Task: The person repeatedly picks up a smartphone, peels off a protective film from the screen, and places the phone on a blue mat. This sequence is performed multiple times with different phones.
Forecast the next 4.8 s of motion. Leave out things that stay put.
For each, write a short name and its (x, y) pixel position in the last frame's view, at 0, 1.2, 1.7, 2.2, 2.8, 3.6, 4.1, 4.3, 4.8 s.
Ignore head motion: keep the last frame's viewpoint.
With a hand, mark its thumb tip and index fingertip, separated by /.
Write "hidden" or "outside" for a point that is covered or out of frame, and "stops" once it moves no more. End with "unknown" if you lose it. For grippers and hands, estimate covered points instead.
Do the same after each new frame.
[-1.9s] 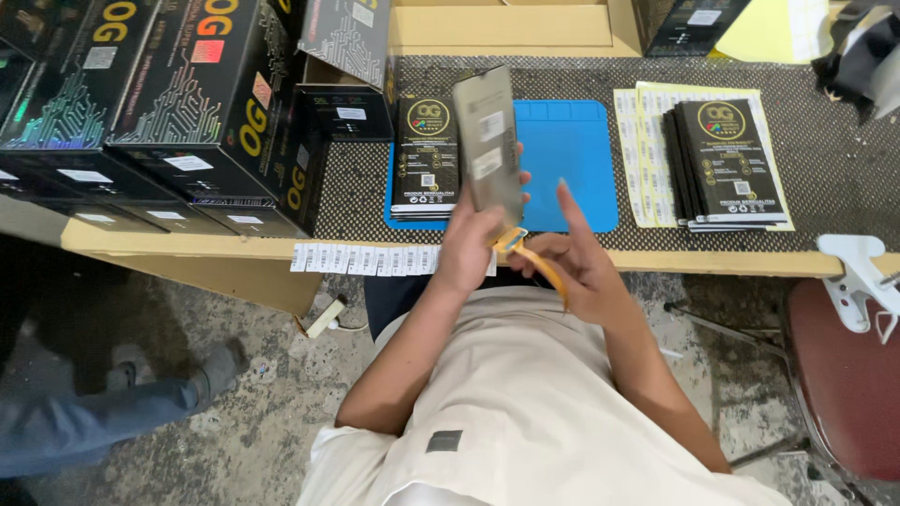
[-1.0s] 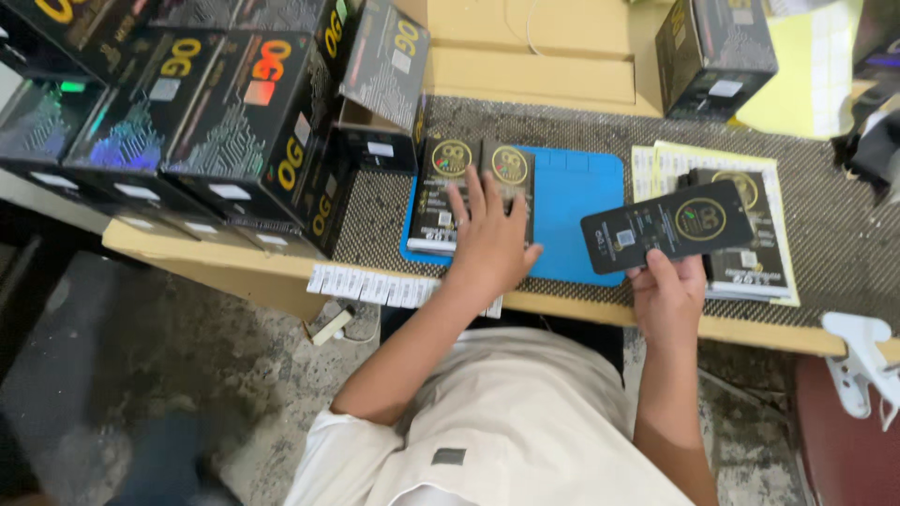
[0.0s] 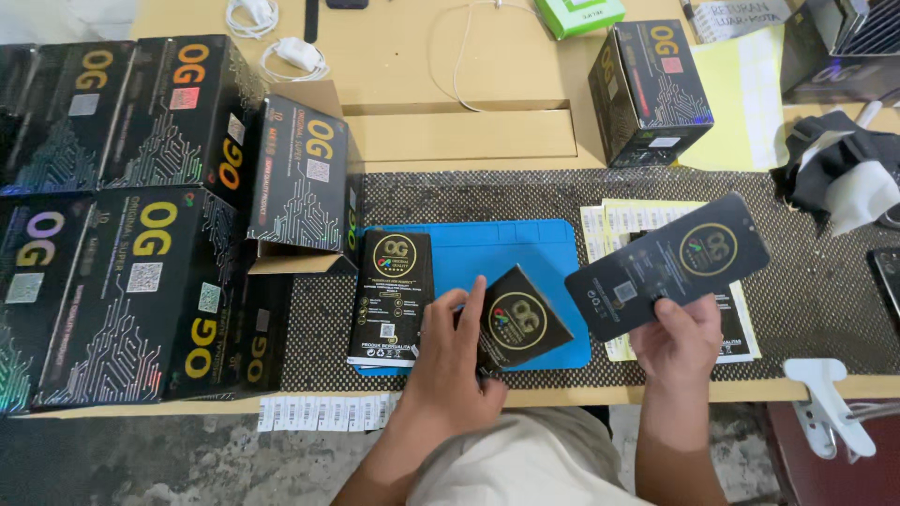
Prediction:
phone screen with orange flex cable: (668, 266) (600, 266) (606, 279) (601, 345) hidden hidden hidden hidden hidden
black OG packaging sleeve: (503, 330) (512, 325) (518, 331) (539, 371) (533, 333) (795, 294) (741, 282) (741, 282) (716, 286)
left hand: (496, 376)/(482, 289) (537, 370)/(504, 286) (542, 373)/(511, 287) (555, 405)/(535, 330) (563, 386)/(496, 291) (497, 414)/(497, 362) (459, 348)/(458, 312) (453, 324)/(447, 285) (435, 339)/(405, 293)
right hand: (669, 308)/(671, 270) (587, 317)/(596, 271) (596, 321)/(598, 288) (599, 394)/(575, 351) (578, 416)/(563, 288) (812, 339)/(862, 289) (790, 296)/(790, 257) (786, 295)/(787, 257) (737, 304)/(753, 274)

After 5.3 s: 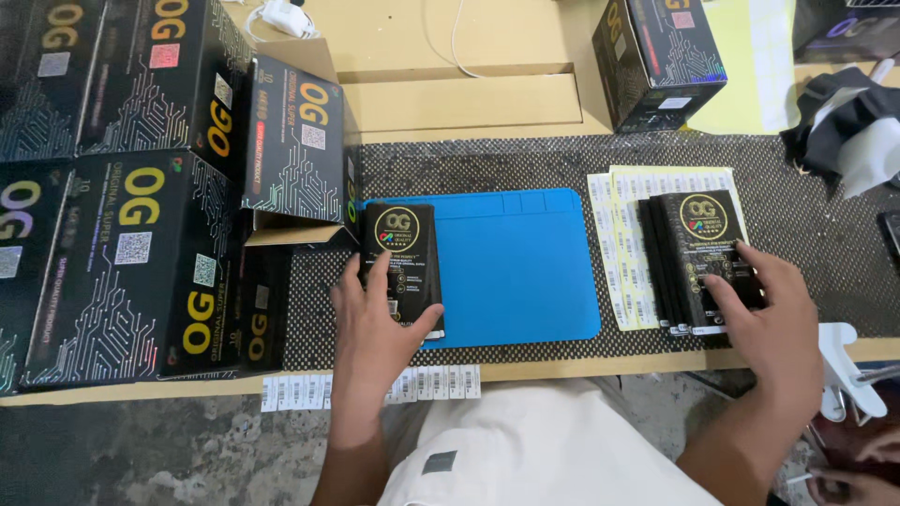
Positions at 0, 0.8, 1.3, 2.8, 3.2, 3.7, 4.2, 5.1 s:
black OG packaging sleeve: (399, 267) (539, 329) (529, 333) (489, 287) stops
phone screen with orange flex cable: hidden hidden (634, 314) (505, 274) (466, 232) (489, 240) stops
left hand: (437, 314)/(386, 263) (486, 358)/(532, 325) (487, 364)/(525, 321) (490, 402)/(519, 310) (495, 356)/(496, 265) (506, 333)/(500, 261) (501, 334)/(504, 261) (507, 319)/(503, 254)
right hand: (716, 287)/(740, 251) (606, 315)/(603, 328) (661, 334)/(646, 342) (572, 275)/(537, 272) (505, 352)/(505, 377) (504, 334)/(517, 368) (532, 329)/(504, 324) (492, 335)/(497, 346)

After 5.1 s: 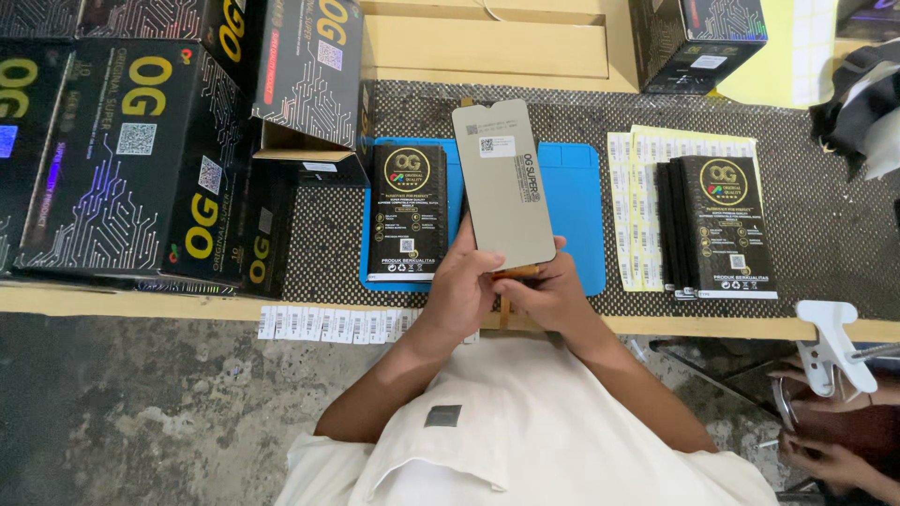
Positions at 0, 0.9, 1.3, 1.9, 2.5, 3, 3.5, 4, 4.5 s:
phone screen with orange flex cable: (503, 186) (421, 145) (483, 169) (502, 191) (506, 184) stops
left hand: (511, 260)/(514, 197) (451, 231)/(435, 163) (500, 260)/(497, 193) (518, 264)/(516, 216) (515, 264)/(518, 221) (517, 269)/(516, 215) (516, 264)/(517, 209) (516, 269)/(516, 203) (510, 268)/(509, 205)
right hand: (493, 281)/(497, 292) (503, 331)/(502, 288) (523, 323)/(524, 272) (509, 310)/(520, 273) (504, 294)/(510, 278) (508, 291)/(513, 281) (504, 288)/(509, 272) (515, 276)/(509, 271) (520, 278)/(515, 270)

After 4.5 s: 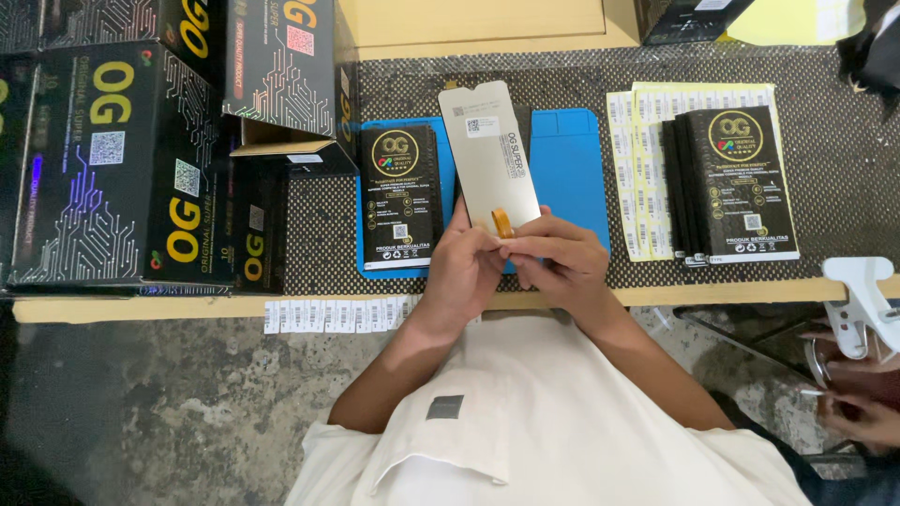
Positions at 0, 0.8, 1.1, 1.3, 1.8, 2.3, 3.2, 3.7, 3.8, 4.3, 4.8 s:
phone screen with orange flex cable: (491, 160) (509, 166) (531, 157) (537, 172) (560, 191) (530, 200) (565, 254) (540, 223) (531, 213) (500, 184) (544, 200)
clear printed protective film: hidden hidden (531, 157) (537, 172) (560, 191) (530, 200) (565, 254) (540, 223) (531, 213) (500, 184) hidden
left hand: (503, 250)/(498, 185) (512, 254)/(509, 186) (502, 250)/(522, 187) (524, 257)/(532, 200) (519, 280)/(507, 223) (515, 276)/(525, 243) (534, 323)/(567, 278) (519, 296)/(539, 253) (511, 290)/(531, 247) (499, 269)/(489, 212) (548, 308)/(525, 214)
right hand: (514, 259)/(508, 252) (542, 257)/(559, 197) (532, 241)/(529, 178) (541, 218)/(536, 172) (567, 239)/(574, 182) (523, 330)/(563, 157) (603, 231)/(612, 184) (542, 304)/(546, 261) (539, 325)/(537, 282) (546, 256)/(562, 171) (556, 225)/(553, 175)

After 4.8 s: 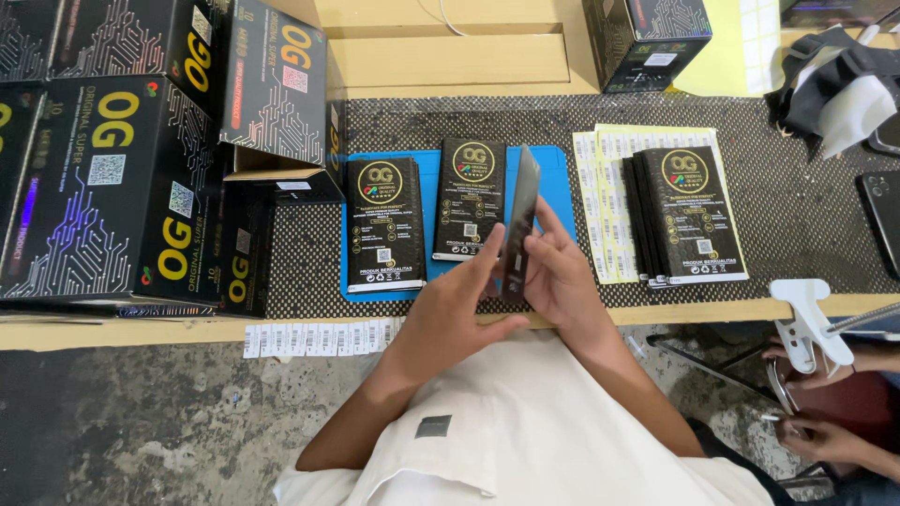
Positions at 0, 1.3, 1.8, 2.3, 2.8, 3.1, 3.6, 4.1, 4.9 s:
phone screen with orange flex cable: (520, 225) (525, 257) (522, 269) (507, 275) (489, 299) (495, 276) (526, 200) (509, 214) (490, 222)
clear printed protective film: hidden hidden hidden hidden hidden hidden (526, 200) (509, 214) (490, 222)
left hand: (526, 325)/(504, 236) (535, 360)/(547, 360) (531, 341)/(534, 337) (517, 326)/(527, 331) (494, 315)/(507, 300) (493, 330)/(511, 311) (487, 296)/(535, 287) (476, 272)/(497, 273) (465, 271)/(485, 273)
right hand: (532, 249)/(528, 203) (524, 276)/(495, 215) (520, 293)/(497, 219) (507, 295)/(482, 242) (494, 306)/(466, 264) (504, 295)/(481, 244) (541, 225)/(553, 179) (573, 217)/(557, 154) (566, 232)/(511, 201)

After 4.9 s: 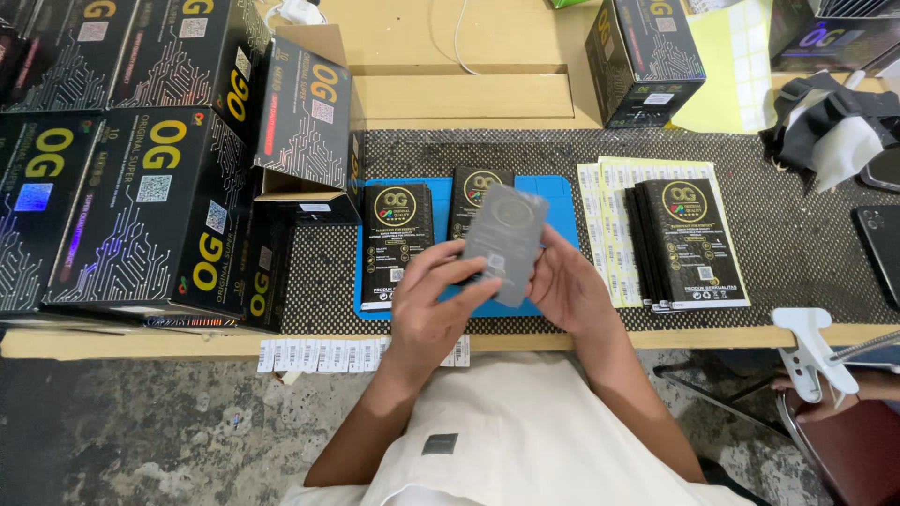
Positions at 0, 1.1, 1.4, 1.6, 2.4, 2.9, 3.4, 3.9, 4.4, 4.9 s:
phone screen with orange flex cable: (502, 245) (541, 231) (538, 220) (515, 205) (556, 242) (518, 241) (512, 238) (512, 239) (518, 245) (521, 267)
clear printed protective film: (502, 245) (541, 231) (531, 229) (499, 236) (576, 305) (525, 318) (506, 313) (503, 309) (521, 298) (521, 267)
left hand: (479, 290)/(498, 292) (506, 313)/(499, 285) (516, 311)/(508, 286) (508, 298)/(495, 274) (502, 330)/(501, 283) (449, 298)/(446, 257) (436, 281)/(432, 241) (437, 273)/(434, 237) (447, 283)/(446, 248) (457, 311)/(464, 255)
right hand: (575, 257)/(521, 227) (625, 205)/(633, 199) (580, 201)/(579, 218) (515, 275)/(514, 275) (672, 297)/(670, 294) (602, 309)/(602, 307) (593, 322)/(590, 316) (589, 320)/(589, 318) (607, 298)/(606, 298) (617, 288)/(624, 279)

